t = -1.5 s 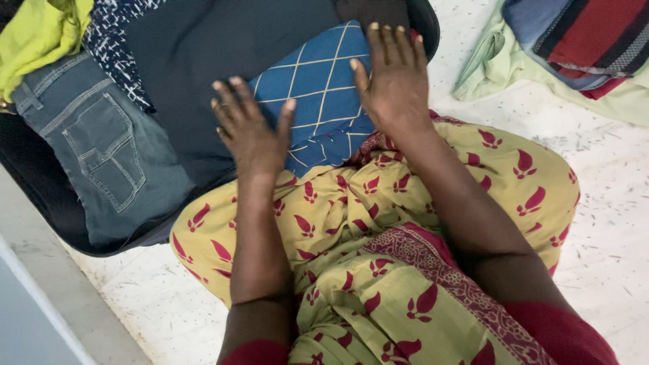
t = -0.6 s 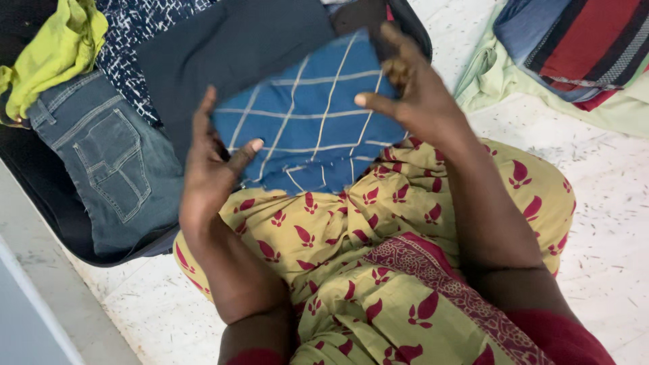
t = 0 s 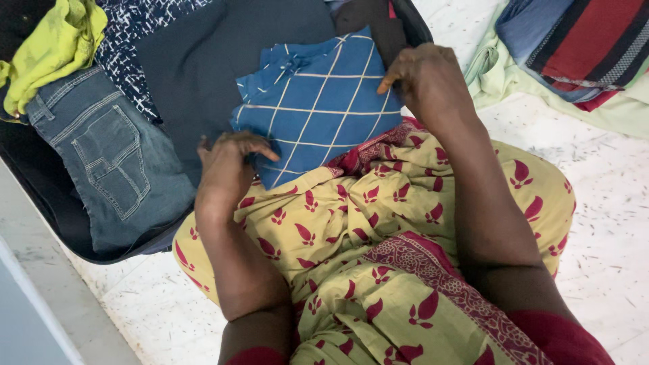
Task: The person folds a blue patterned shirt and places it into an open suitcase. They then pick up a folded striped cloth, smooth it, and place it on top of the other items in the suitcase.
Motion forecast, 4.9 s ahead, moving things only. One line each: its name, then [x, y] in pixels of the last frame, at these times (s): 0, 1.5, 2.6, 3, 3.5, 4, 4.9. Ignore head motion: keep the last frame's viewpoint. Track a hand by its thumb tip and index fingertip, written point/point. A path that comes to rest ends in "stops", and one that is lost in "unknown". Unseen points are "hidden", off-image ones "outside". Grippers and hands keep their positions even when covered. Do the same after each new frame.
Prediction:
blue checked shirt: [316, 106] [307, 103] [306, 103] [308, 104] [310, 101] [297, 100] [318, 94]
left hand: [247, 167]/[275, 156] [324, 108]/[287, 76] [335, 127]/[311, 86] [334, 121]/[308, 83] [328, 108]/[297, 75] [326, 127]/[298, 95] [301, 102]/[264, 80]
right hand: [402, 82]/[385, 88] [334, 99]/[342, 61] [320, 131]/[315, 93] [319, 112]/[322, 76] [342, 90]/[355, 58] [315, 131]/[313, 95] [362, 77]/[380, 49]

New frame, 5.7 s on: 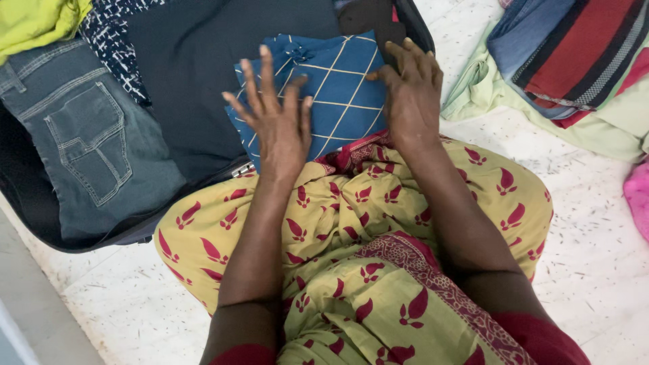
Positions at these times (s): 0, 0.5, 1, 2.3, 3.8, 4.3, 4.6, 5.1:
blue checked shirt: [319, 96] [308, 101] [313, 104] [309, 106] [306, 102] [285, 111] [292, 113] [285, 114]
left hand: [307, 98]/[300, 83] [331, 110]/[313, 76] [329, 104]/[301, 73] [259, 106]/[250, 95] [253, 90]/[248, 83] [240, 105]/[233, 97] [242, 105]/[236, 96] [244, 100]/[240, 92]
right hand: [389, 82]/[374, 78] [334, 102]/[332, 67] [347, 88]/[360, 57] [354, 84]/[379, 47] [345, 92]/[367, 56] [324, 78]/[293, 54] [312, 76]/[285, 73] [295, 106]/[288, 78]

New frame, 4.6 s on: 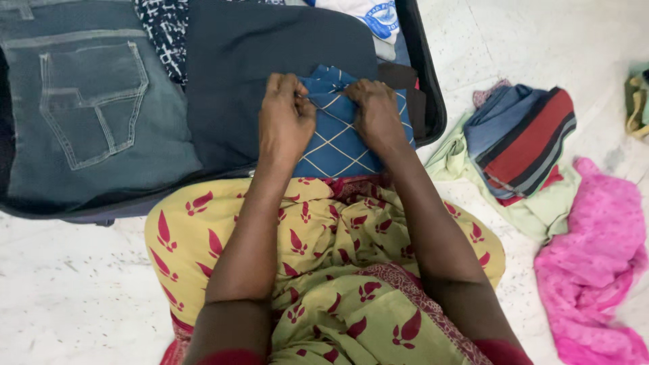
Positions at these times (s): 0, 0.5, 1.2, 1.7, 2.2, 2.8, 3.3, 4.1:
blue checked shirt: [337, 127] [328, 125] [339, 127] [319, 124] [324, 121] [332, 121] [335, 125] [340, 153]
left hand: [299, 102]/[300, 92] [292, 98]/[291, 89] [345, 115]/[319, 83] [368, 141]/[346, 96] [364, 132]/[340, 91] [313, 111]/[295, 79] [302, 114]/[262, 89] [313, 147]/[301, 121]
right hand: [362, 104]/[340, 92] [343, 122]/[345, 97] [367, 112]/[380, 88] [341, 147]/[350, 113] [351, 133]/[359, 102] [387, 126]/[406, 110] [374, 126]/[398, 112] [380, 151]/[383, 136]

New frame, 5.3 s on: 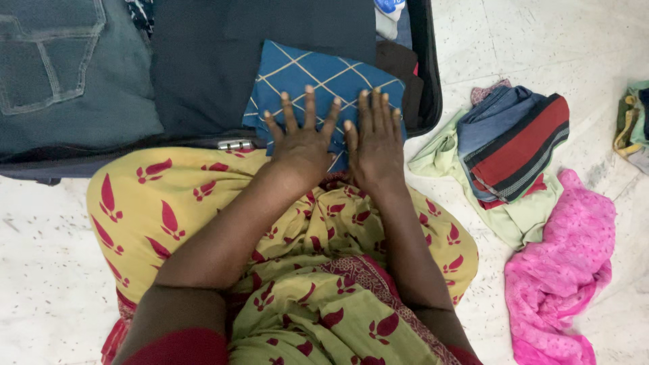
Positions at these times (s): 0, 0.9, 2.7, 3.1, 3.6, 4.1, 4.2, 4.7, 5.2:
blue checked shirt: [327, 101] [326, 103] hidden outside stops
red, black and green striped cloth: [519, 148] [519, 148] [519, 148] [519, 148] [519, 148] [519, 148] [519, 148] [588, 157] [589, 141]
left hand: [333, 159]/[334, 103] [363, 134]/[339, 88] [257, 57]/[237, 20] [275, 64]/[266, 36] [326, 89]/[323, 77] [351, 107]/[350, 93] [351, 107]/[350, 93] [350, 108]/[349, 92] [347, 113]/[345, 96]
right hand: [350, 123]/[367, 93] [379, 114]/[398, 94] outside [322, 59]/[321, 43] [539, 118]/[540, 110] [397, 156]/[418, 133] [406, 151]/[415, 139] [454, 139]/[488, 135] [490, 169]/[503, 162]

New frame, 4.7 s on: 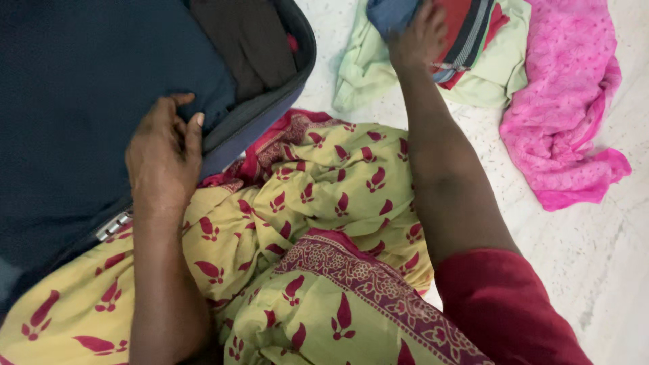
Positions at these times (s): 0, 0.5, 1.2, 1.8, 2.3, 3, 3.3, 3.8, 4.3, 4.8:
red, black and green striped cloth: [458, 30] outside [137, 270] [121, 152] [196, 155] [215, 132] [217, 133] [155, 159] [167, 159] [129, 176]
left hand: [199, 120]/[186, 102] [201, 128]/[188, 109] [198, 181]/[165, 108] [96, 116]/[67, 105] [217, 151]/[125, 99] [201, 115]/[145, 74] [164, 142]/[47, 116] [154, 144]/[30, 72] [132, 94]/[104, 76] [105, 146]/[86, 120]
right hand: [390, 31]/[426, 1] [448, 41]/[460, 21] [455, 44]/[457, 62] [329, 24]/[327, 8] [351, 64]/[336, 17] [288, 62]/[305, 15] [285, 167]/[263, 97] [290, 112]/[269, 90] [305, 111]/[282, 57] [338, 79]/[306, 52]

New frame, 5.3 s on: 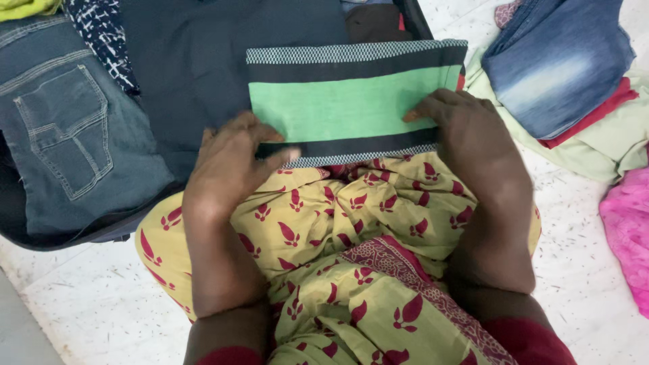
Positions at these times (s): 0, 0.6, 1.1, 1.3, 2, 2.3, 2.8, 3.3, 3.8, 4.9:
red, black and green striped cloth: [353, 103] [347, 97] [357, 104] [370, 92] [355, 109] [360, 104] [354, 105] [347, 105] [351, 102] [348, 107]
left hand: [291, 153]/[279, 133] [332, 92]/[303, 57] [293, 95]/[247, 69] [285, 99]/[251, 60] [279, 124]/[292, 99] [367, 128]/[366, 79] [334, 92]/[315, 57] [269, 75]/[243, 50] [261, 72]/[229, 48] [358, 103]/[340, 65]
right hand: [443, 129]/[409, 109] [388, 62]/[424, 28] [416, 93]/[450, 70] [449, 89]/[476, 48] [455, 87]/[438, 93] [368, 103]/[363, 72] [378, 64]/[399, 33] [421, 48]/[436, 16] [446, 45]/[476, 16] [352, 81]/[368, 47]

